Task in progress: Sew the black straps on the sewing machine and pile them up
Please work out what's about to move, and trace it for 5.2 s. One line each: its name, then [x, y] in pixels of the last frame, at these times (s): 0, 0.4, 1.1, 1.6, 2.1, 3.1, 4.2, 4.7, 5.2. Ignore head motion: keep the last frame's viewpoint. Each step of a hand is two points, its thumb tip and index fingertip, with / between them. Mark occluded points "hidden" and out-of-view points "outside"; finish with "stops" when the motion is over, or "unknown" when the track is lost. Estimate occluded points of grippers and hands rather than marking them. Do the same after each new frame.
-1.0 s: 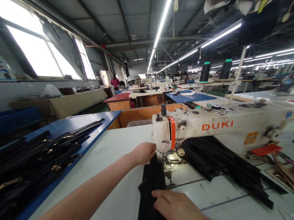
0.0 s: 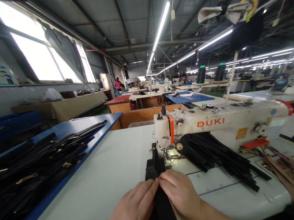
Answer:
black strap with zipper: [157, 182] [156, 189] [158, 188] [163, 196] [164, 190] [165, 183] [164, 190] [166, 194] [168, 185]
right hand: [161, 184]/[158, 188] [165, 219]/[158, 190] [162, 205]/[160, 189] [165, 213]/[163, 196] [167, 211]/[160, 195] [168, 206]/[161, 196] [171, 203]/[167, 192] [170, 199]/[170, 198] [172, 181]/[174, 183]

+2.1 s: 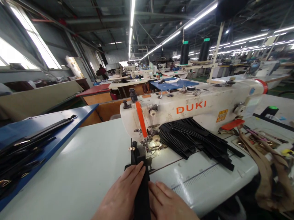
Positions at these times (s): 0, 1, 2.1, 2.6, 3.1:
black strap with zipper: [142, 189] [142, 182] [142, 189] [143, 194] [146, 183]
left hand: [132, 193]/[148, 169] [134, 187]/[148, 166] [129, 184]/[147, 170] [140, 181]/[148, 170] [145, 167]/[150, 158]
right hand: [145, 211]/[137, 195] [146, 205]/[139, 195] [149, 201]/[145, 189] [147, 199]/[148, 197] [151, 178]/[153, 178]

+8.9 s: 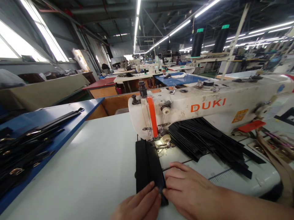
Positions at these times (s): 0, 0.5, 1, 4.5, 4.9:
black strap with zipper: [148, 168] [146, 149] [144, 143] [123, 215] [125, 197]
left hand: [150, 208]/[160, 196] [151, 167]/[157, 162] [150, 150]/[153, 149] outside [113, 171]/[126, 165]
right hand: [169, 201]/[168, 199] [160, 164]/[161, 164] [162, 161]/[162, 162] [136, 183]/[133, 183] outside/[136, 203]

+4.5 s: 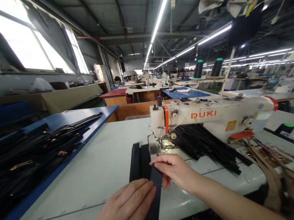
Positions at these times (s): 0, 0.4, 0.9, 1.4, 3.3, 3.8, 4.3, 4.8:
black strap with zipper: [145, 178] [141, 177] [140, 173] [149, 178] [163, 171] [163, 171] [162, 174] [164, 181]
left hand: [144, 211]/[157, 193] [133, 157]/[141, 155] [134, 160]/[141, 156] [140, 174]/[151, 164] [152, 173]/[165, 163] [152, 175]/[165, 163] [153, 174]/[166, 164] [160, 171]/[166, 163]
right hand: [152, 162]/[148, 165] [151, 207]/[148, 184] [147, 182]/[150, 185] [153, 184]/[152, 173] unknown

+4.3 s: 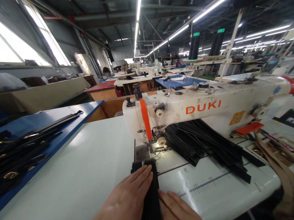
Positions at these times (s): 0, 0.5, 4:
black strap with zipper: [150, 192] [152, 204] [150, 185]
left hand: [137, 195]/[155, 177] [146, 190]/[156, 176] unknown
right hand: [158, 216]/[148, 205] [157, 198]/[156, 196] outside/[163, 210]

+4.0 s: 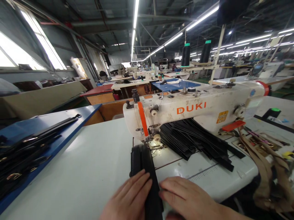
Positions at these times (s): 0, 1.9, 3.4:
black strap with zipper: [147, 178] [143, 179] [145, 192]
right hand: [163, 219]/[159, 199] [141, 202]/[142, 189] [150, 185]/[145, 181]

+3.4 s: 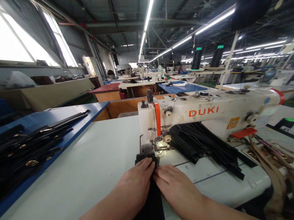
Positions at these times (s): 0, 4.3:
black strap with zipper: [152, 191] [152, 180]
right hand: [157, 184]/[153, 179] [172, 212]/[170, 214]

